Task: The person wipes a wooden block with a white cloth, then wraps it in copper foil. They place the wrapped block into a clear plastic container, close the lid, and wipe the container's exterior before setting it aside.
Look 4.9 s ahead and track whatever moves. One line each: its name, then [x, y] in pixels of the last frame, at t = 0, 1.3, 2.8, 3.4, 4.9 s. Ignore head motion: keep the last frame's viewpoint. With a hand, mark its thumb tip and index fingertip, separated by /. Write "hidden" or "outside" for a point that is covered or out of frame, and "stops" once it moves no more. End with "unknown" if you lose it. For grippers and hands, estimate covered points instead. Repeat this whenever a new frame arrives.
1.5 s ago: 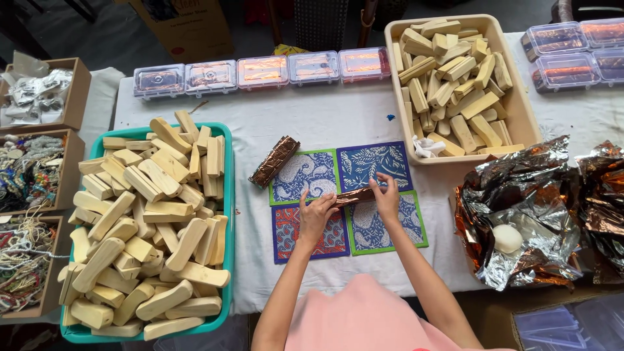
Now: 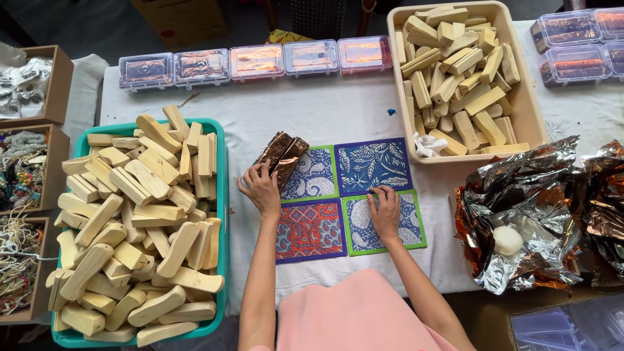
left hand: [277, 173]/[271, 166] [360, 228]/[343, 200] [358, 227]/[342, 199] [326, 212]/[317, 196] [337, 216]/[337, 201]
right hand: [368, 196]/[373, 188] [372, 232]/[377, 215] unknown

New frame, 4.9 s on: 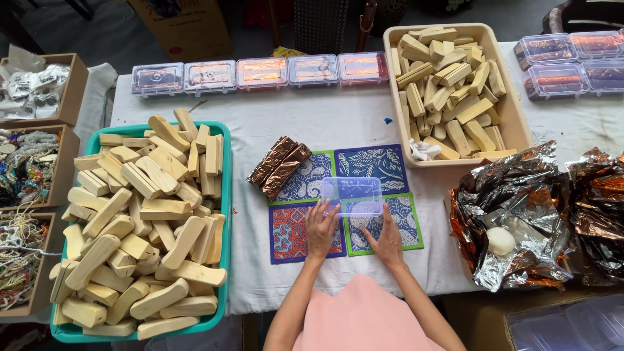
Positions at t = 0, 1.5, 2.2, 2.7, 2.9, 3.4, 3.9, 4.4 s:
white cloth: [424, 151] [424, 151] [409, 147] [347, 214] [343, 214] [341, 206] [332, 209] [345, 210]
left hand: [336, 219]/[337, 204] [342, 228]/[325, 202] [340, 228]/[323, 203] [336, 233]/[323, 202] [334, 235]/[323, 202] [341, 228]/[322, 202] stops
right hand: [362, 230]/[390, 203] [368, 225]/[376, 212] [409, 161]/[416, 149] [379, 206]/[374, 186] [358, 207]/[356, 200] [346, 211]/[346, 198] [338, 225]/[332, 221] [357, 216]/[354, 217]

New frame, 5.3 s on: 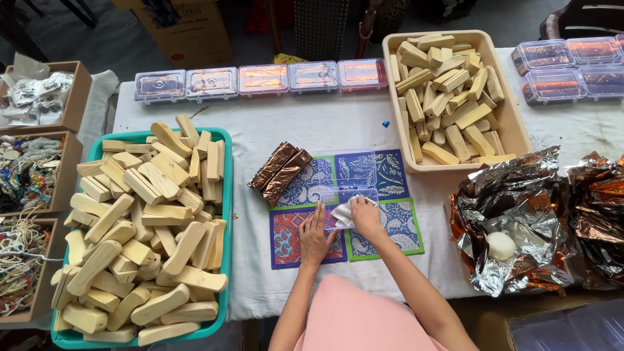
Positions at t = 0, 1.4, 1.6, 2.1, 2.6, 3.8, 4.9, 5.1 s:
white cloth: [344, 214] [349, 206] [347, 208] [331, 205] [356, 199] [421, 145] stops
left hand: [338, 230]/[320, 204] [340, 229]/[321, 205] [340, 229]/[321, 205] [339, 230]/[320, 205] [340, 229]/[320, 204] [340, 228]/[320, 203] [292, 195]/[275, 183] [294, 192]/[277, 184]
right hand: [358, 210]/[357, 203] [363, 210]/[362, 205] [359, 217]/[357, 213] [337, 219]/[330, 214] [362, 210]/[361, 207] [411, 161]/[418, 149] [353, 221]/[351, 215] [347, 218]/[351, 203]

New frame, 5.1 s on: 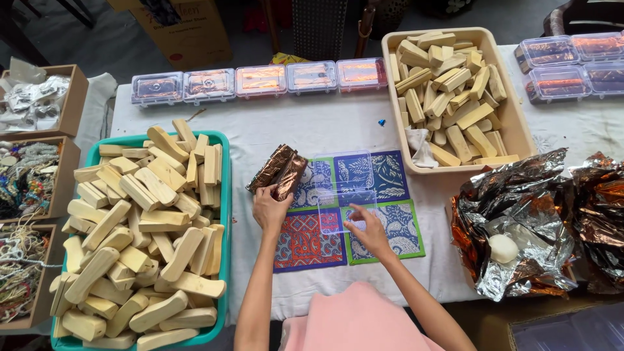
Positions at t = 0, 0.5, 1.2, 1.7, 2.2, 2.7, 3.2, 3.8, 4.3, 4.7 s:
copper foil-wrapped block: [290, 177] [346, 202] [345, 206] [343, 205] [345, 215] [345, 220] [351, 219] stops
left hand: [292, 197]/[276, 188] [345, 211]/[343, 204] [338, 213]/[334, 207] [325, 225]/[323, 215] [322, 224]/[320, 219] [317, 221]/[309, 211] [347, 225]/[344, 213] stops
right hand: [346, 223]/[350, 208] [357, 205]/[352, 204] [357, 207]/[355, 207] [355, 204]/[354, 197] [352, 210]/[351, 207] [347, 214]/[345, 212] [361, 208]/[353, 204] [373, 213]/[360, 198] [370, 210]/[361, 199] [365, 216]/[354, 194]

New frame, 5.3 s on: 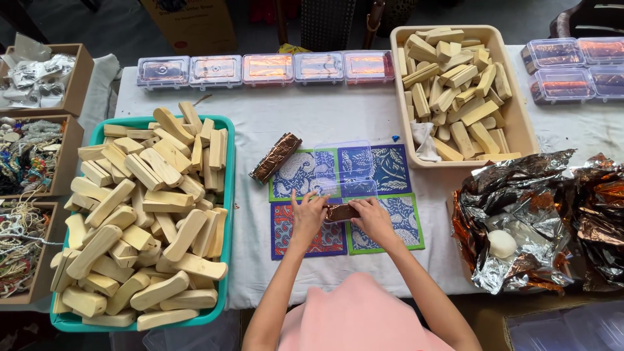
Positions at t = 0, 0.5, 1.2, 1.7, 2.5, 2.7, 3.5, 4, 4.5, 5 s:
copper foil-wrapped block: [275, 158] [275, 158] [275, 158] [278, 154] [346, 186] [349, 191] [348, 202] stops
left hand: [326, 207]/[329, 194] [327, 211]/[329, 194] [298, 173]/[291, 156] [278, 170]/[266, 155] [343, 200]/[342, 186] [348, 204]/[334, 178] [340, 203]/[323, 180] [333, 197]/[331, 192] [335, 198]/[329, 185] [340, 200]/[339, 191]
right hand: [352, 222]/[349, 200] [351, 222]/[349, 201] [351, 220]/[349, 199] [351, 221]/[350, 199] [358, 190]/[346, 188] [362, 192]/[354, 191] [362, 198]/[361, 194] [354, 192]/[354, 187] [351, 192]/[354, 187] [354, 194]/[351, 182]

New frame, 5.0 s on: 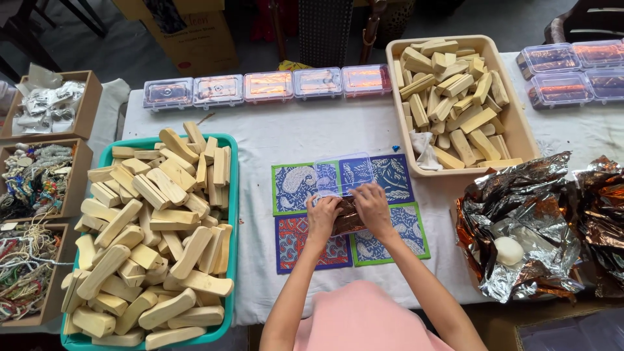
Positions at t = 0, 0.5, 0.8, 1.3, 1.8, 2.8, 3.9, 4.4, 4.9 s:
left hand: [341, 208]/[340, 198] [341, 206]/[339, 197] [341, 206]/[338, 196] [341, 206]/[338, 196] [341, 206]/[338, 196] [328, 207]/[326, 192] [340, 211]/[336, 200] [343, 215]/[329, 199] [343, 217]/[328, 201]
right hand: [355, 201]/[352, 190] [365, 205]/[361, 193] [375, 202]/[365, 190] [377, 200]/[366, 178] [371, 203]/[370, 186] [354, 223]/[348, 197] [372, 200]/[377, 193] [359, 219]/[363, 209] [369, 211]/[370, 198]

